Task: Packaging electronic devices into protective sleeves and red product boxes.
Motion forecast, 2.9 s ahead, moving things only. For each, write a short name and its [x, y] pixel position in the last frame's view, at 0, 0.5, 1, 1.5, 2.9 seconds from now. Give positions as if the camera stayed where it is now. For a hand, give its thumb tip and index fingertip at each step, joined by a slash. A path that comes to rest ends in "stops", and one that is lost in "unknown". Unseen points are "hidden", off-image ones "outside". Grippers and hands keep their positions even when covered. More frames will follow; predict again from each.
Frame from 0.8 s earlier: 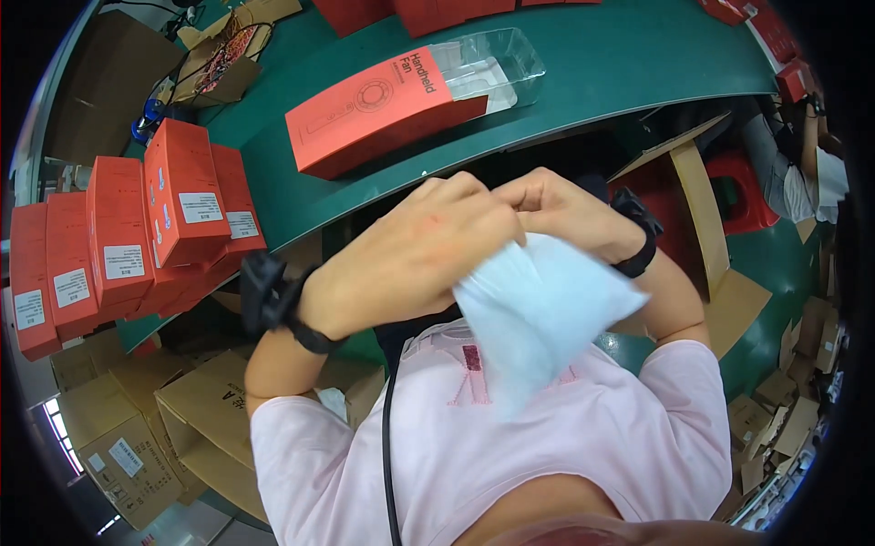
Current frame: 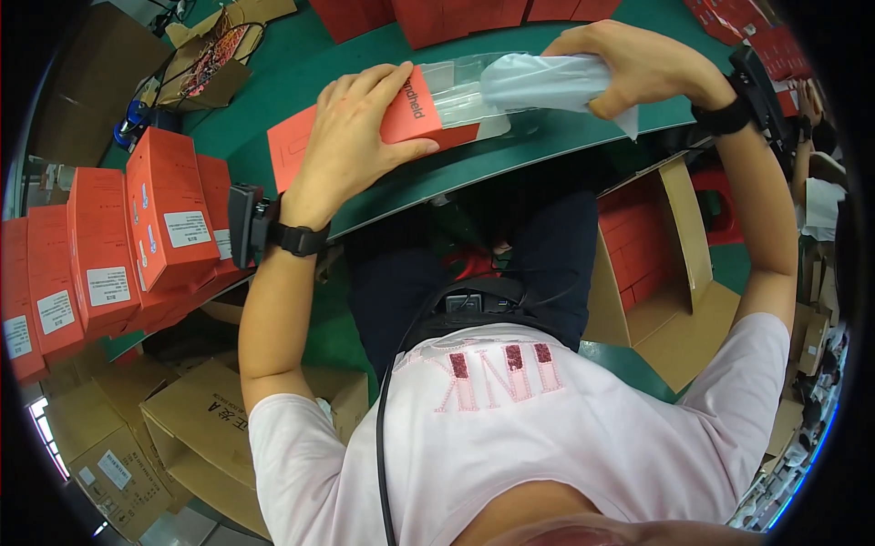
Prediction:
device in white protective sleeve: [547, 83] [477, 101] [502, 51] outside hidden
red Handheld Fan box: [362, 131] [358, 138] [386, 112] [460, 96] [429, 100]
clear plastic tray: [479, 93] [470, 100] [513, 53] outside [404, 107]
left hand: [428, 144]/[406, 66] [425, 152]/[406, 73] [455, 133]/[416, 26] [471, 36]/outside [505, 116]/[358, 43]
right hand: [601, 107]/[556, 61] [492, 125]/[456, 72] [573, 99]/[564, 39] [506, 13]/outside [432, 101]/[407, 25]

